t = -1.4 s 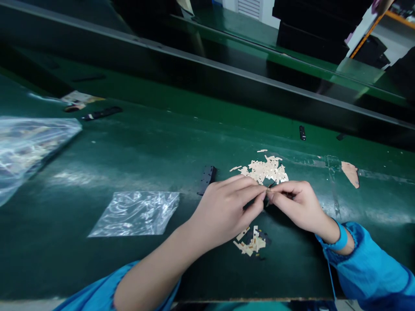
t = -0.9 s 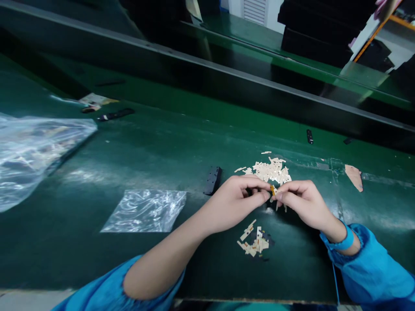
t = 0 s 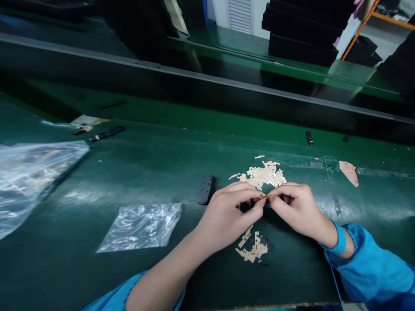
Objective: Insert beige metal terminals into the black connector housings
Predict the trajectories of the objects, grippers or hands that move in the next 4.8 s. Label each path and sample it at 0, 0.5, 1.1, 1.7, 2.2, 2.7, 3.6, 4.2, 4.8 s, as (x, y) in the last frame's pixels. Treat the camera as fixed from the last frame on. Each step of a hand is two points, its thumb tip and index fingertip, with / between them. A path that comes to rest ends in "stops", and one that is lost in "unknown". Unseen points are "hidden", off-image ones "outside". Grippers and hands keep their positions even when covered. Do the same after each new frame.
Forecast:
small black flexible terminal strip with beige backing: (265, 197) (265, 198) (263, 199) (254, 195) (265, 190) (265, 188) (262, 194) (263, 204) (269, 194)
left hand: (261, 199)/(266, 204) (261, 201)/(265, 209) (260, 203)/(262, 214) (253, 197)/(256, 202) (257, 194)/(260, 189) (260, 193)/(266, 193) (262, 187)/(261, 199) (266, 208)/(264, 213) (268, 198)/(268, 195)
right hand: (273, 198)/(267, 206) (273, 199)/(265, 207) (270, 202)/(265, 213) (275, 191)/(278, 203) (266, 191)/(268, 203) (268, 193)/(262, 206) (263, 198)/(260, 201) (266, 202)/(269, 204) (267, 196)/(275, 195)

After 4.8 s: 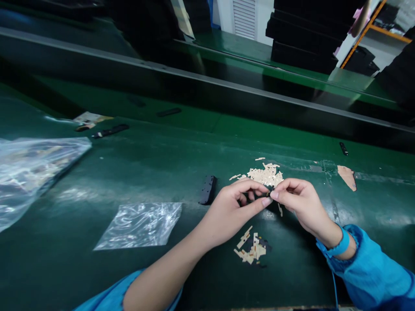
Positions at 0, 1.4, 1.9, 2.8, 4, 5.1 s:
small black flexible terminal strip with beige backing: (269, 195) (269, 200) (266, 207) (267, 217) (272, 207) (271, 210)
black plastic connector housing: (207, 188) (207, 188) (207, 188) (208, 188) (265, 206) (266, 208)
left hand: (268, 199)/(268, 197) (269, 199)/(268, 197) (272, 202)/(264, 212) (215, 186)/(204, 194) (265, 222)/(267, 191) (267, 224)/(270, 192)
right hand: (267, 197)/(275, 197) (266, 203)/(271, 204) (264, 209)/(268, 210) (268, 216)/(268, 217) (269, 206)/(274, 211) (272, 205)/(275, 210)

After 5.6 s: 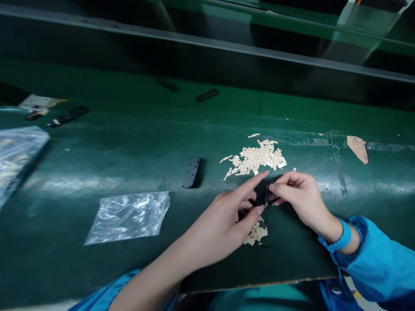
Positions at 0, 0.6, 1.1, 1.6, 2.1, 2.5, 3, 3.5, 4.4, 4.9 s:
right hand: (268, 187)/(274, 191) (267, 188)/(274, 191) (264, 189)/(272, 191) (266, 191)/(272, 191) (266, 192)/(273, 192) (266, 194)/(273, 191) (267, 196)/(273, 190) (262, 198)/(266, 199) (265, 194)/(273, 200) (258, 199)/(271, 196)

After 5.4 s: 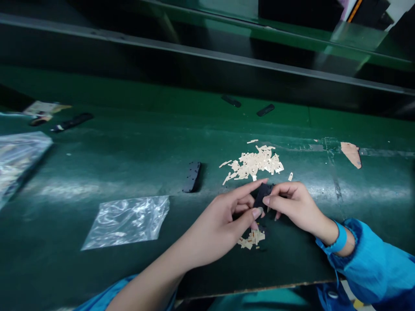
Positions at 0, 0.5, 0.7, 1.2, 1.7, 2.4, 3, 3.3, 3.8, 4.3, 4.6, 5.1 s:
black plastic connector housing: (261, 196) (259, 194) (261, 195) (261, 198) (261, 200) (262, 201) (266, 198) (270, 193) (269, 172) (293, 137) hidden hidden
left hand: (263, 209)/(265, 181) (258, 202)/(262, 176) (258, 201)/(266, 181) (260, 202)/(271, 187) (259, 202)/(271, 190) (261, 204)/(274, 193) (265, 203)/(274, 185) (263, 197)/(274, 182) (257, 183)/(261, 159) (252, 194)/(261, 186) (239, 204)/(254, 202) (248, 224)/(257, 212)
right hand: (259, 202)/(268, 209) (258, 209)/(262, 201) (261, 199)/(266, 208) (266, 197)/(269, 202) (270, 197)/(275, 190) (274, 189)/(278, 195) (264, 206)/(277, 202) (268, 193)/(274, 198) (275, 166)/(277, 177) (286, 137)/(284, 132) (272, 116)/(277, 107) (285, 192)/(285, 191)

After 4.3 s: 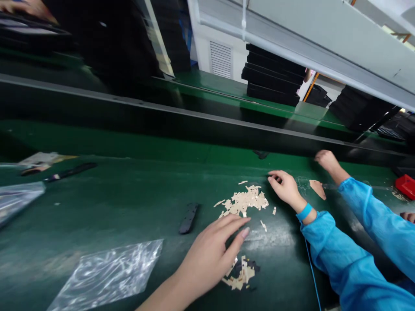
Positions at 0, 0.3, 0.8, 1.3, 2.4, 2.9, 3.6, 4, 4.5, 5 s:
small black flexible terminal strip with beige backing: hidden hidden (266, 229) (253, 261) (245, 224) (244, 227) (249, 225) (243, 228) (243, 230) (238, 227)
left hand: (245, 229)/(251, 222) (234, 239)/(246, 237) (241, 260)/(248, 249) (247, 264)/(254, 251) (240, 225)/(244, 228) (239, 228)/(246, 230) (236, 221)/(228, 233) (241, 228)/(241, 237) (240, 233)/(243, 237) (233, 228)/(238, 233)
right hand: (270, 178)/(267, 174) (258, 162)/(261, 155) (271, 226)/(272, 225) (258, 266)/(264, 267) (247, 228)/(243, 237) (246, 230)/(243, 239) (253, 227)/(251, 238) (251, 230)/(248, 240) (249, 231)/(243, 238) (257, 219)/(257, 230)

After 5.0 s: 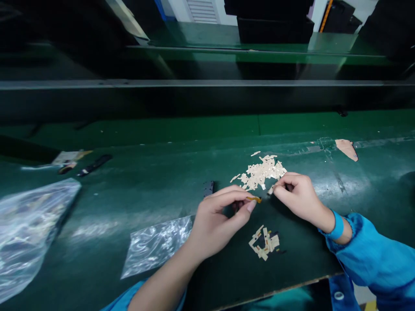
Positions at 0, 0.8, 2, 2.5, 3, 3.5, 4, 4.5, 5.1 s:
small black flexible terminal strip with beige backing: (255, 200) (263, 192) (265, 201) (265, 203) (266, 202) (265, 203) (267, 195) (266, 200) (265, 201)
black plastic connector housing: (208, 189) (208, 189) (208, 189) (208, 189) (205, 195) (194, 191) (252, 197) (259, 202) (259, 201)
left hand: (251, 201)/(256, 206) (258, 199)/(265, 193) (265, 208)/(264, 213) (265, 201)/(259, 213) (218, 184)/(205, 194) (205, 185)/(193, 189) (257, 199)/(254, 184) (262, 213)/(263, 190) (261, 214)/(263, 191)
right hand: (276, 188)/(278, 198) (268, 192)/(268, 204) (264, 202)/(268, 204) (261, 208)/(266, 208) (264, 202)/(267, 204) (265, 203)/(266, 205) (265, 194)/(269, 197) (263, 198)/(268, 200) (264, 200)/(269, 201)

